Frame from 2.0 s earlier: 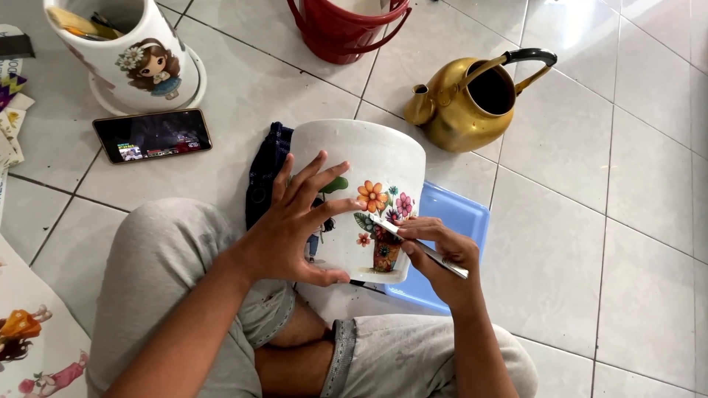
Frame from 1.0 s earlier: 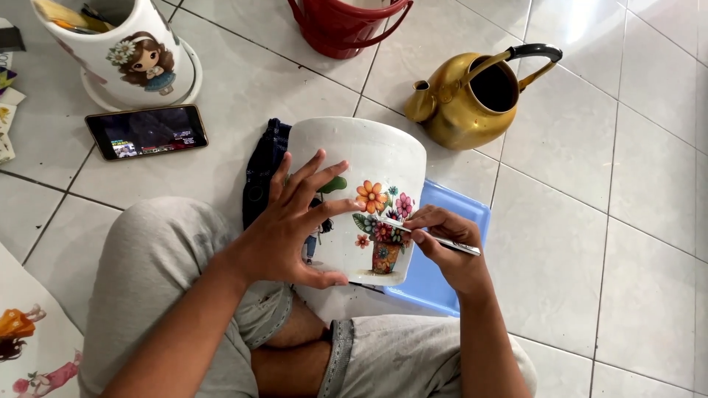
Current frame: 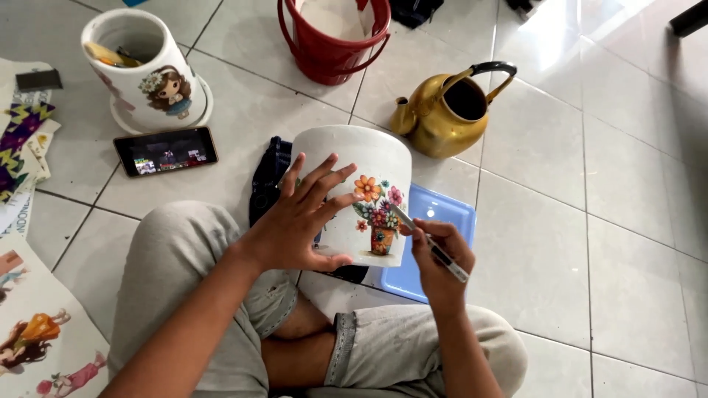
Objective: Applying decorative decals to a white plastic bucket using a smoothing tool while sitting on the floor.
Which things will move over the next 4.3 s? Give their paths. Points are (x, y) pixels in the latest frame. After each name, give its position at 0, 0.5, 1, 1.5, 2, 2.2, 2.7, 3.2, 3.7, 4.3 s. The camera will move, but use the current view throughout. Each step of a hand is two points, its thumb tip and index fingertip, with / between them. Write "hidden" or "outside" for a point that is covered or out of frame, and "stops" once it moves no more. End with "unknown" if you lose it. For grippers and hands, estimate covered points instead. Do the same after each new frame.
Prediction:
slim silver and black craft knife: (429, 243) (403, 230) (396, 229) (395, 228) (392, 226) (393, 225) (392, 228) (386, 234) (384, 238) (383, 240)
right hand: (415, 233)/(419, 222) (385, 222)/(393, 212) (377, 220)/(382, 211) (376, 220)/(380, 211) (375, 218)/(377, 209) (375, 219)/(377, 209) (376, 219)/(378, 209) (370, 225)/(371, 214) (370, 229)/(370, 219) (369, 232)/(369, 222)

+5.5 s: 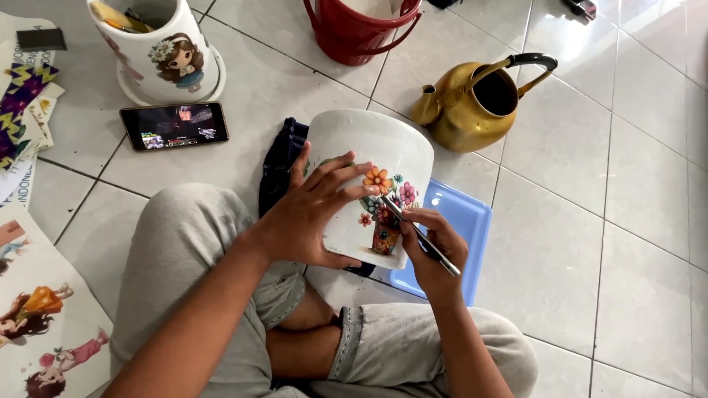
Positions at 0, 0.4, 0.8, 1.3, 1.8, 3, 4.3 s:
white pot with flower decal: (368, 188) (369, 187) (369, 188) (369, 189) (369, 188) (370, 202) (368, 202)
slim silver and black craft knife: (420, 235) (421, 236) (420, 236) (413, 243) (390, 251) (387, 262) (379, 220)
right hand: (402, 224)/(404, 215) (402, 226)/(404, 216) (402, 225)/(403, 216) (397, 229)/(399, 221) (381, 236)/(389, 225) (377, 254)/(386, 243) (382, 223)/(391, 217)

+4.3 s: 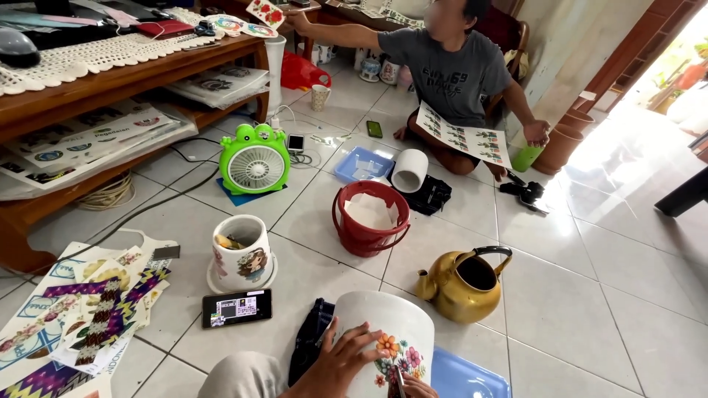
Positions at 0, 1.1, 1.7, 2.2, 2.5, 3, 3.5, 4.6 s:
white pot with flower decal: (382, 354) (383, 347) (384, 338) stops
slim silver and black craft knife: (399, 383) (441, 352) (443, 349) (442, 347) stops
left hand: (371, 371)/(384, 354) outside/(393, 344) outside/(394, 339) outside/(394, 339) outside/(395, 339) outside/(393, 340) outside/(393, 340) outside/(396, 353)
right hand: (403, 385)/(410, 379) (426, 350)/(427, 350) stops

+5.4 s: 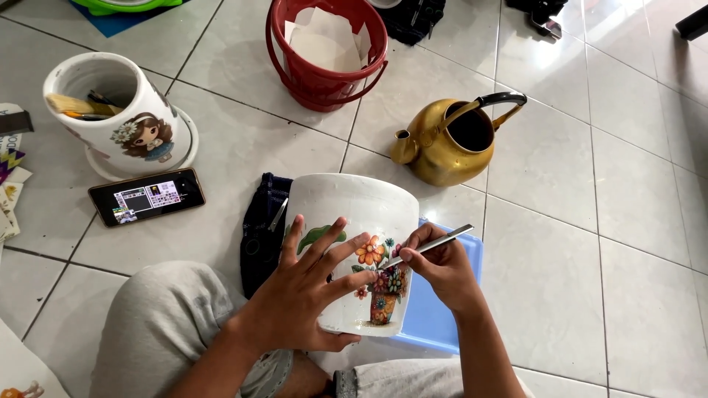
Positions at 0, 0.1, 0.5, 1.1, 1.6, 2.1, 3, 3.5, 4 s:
white pot with flower decal: (353, 253) (353, 253) (353, 255) (367, 257) (377, 258) (373, 249) (374, 246) (359, 244) (353, 227)
slim silver and black craft knife: (426, 247) (426, 247) (427, 248) (462, 254) (467, 263) (461, 255) (444, 255) (703, 342) hidden
left hand: (360, 337)/(374, 273) (360, 338)/(373, 273) (362, 339)/(375, 274) (391, 333)/(408, 284) (400, 331)/(417, 283) (395, 326)/(411, 278) (388, 325)/(399, 274) (364, 316)/(372, 264) (339, 261)/(353, 220)
right hand: (404, 255)/(408, 252) (404, 255)/(409, 251) (404, 254)/(407, 251) (447, 249)/(446, 251) (456, 254)/(450, 254) (450, 249)/(446, 248) (441, 253)/(438, 252) outside/(692, 318) unknown

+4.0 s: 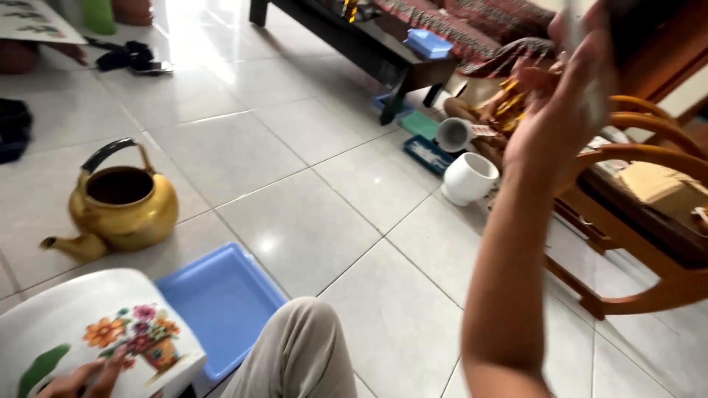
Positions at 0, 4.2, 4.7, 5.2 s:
white pot with flower decal: (97, 345) (75, 364) (86, 383) (72, 363)
slim silver and black craft knife: (581, 55) hidden (232, 308) (194, 284)

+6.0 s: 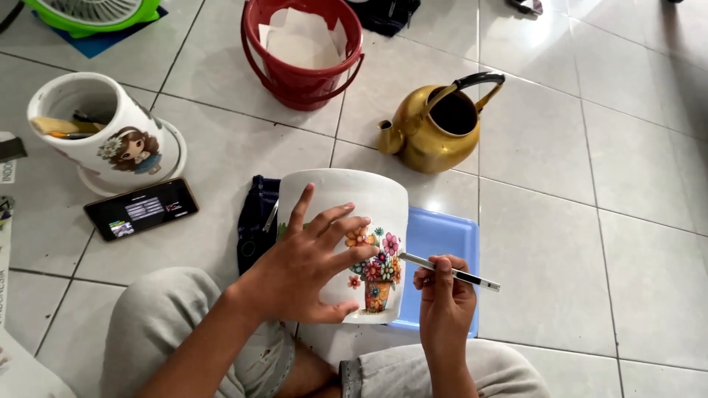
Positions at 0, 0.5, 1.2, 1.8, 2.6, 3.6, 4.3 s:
slim silver and black craft knife: (449, 271) (428, 273) (434, 270) (431, 265) (414, 246) (405, 245) (407, 246)
left hand: (355, 301)/(372, 248) (350, 298)/(360, 242) (350, 307)/(364, 253) (363, 282)/(365, 251) (344, 268)/(341, 248) (344, 264)/(342, 245) (342, 263)/(344, 243)
right hand: (447, 263)/(432, 261) (419, 265)/(409, 260) (427, 263)/(412, 257) (433, 255)/(415, 249) (410, 245)/(398, 241) (400, 244)/(389, 241) (402, 246)/(392, 242)

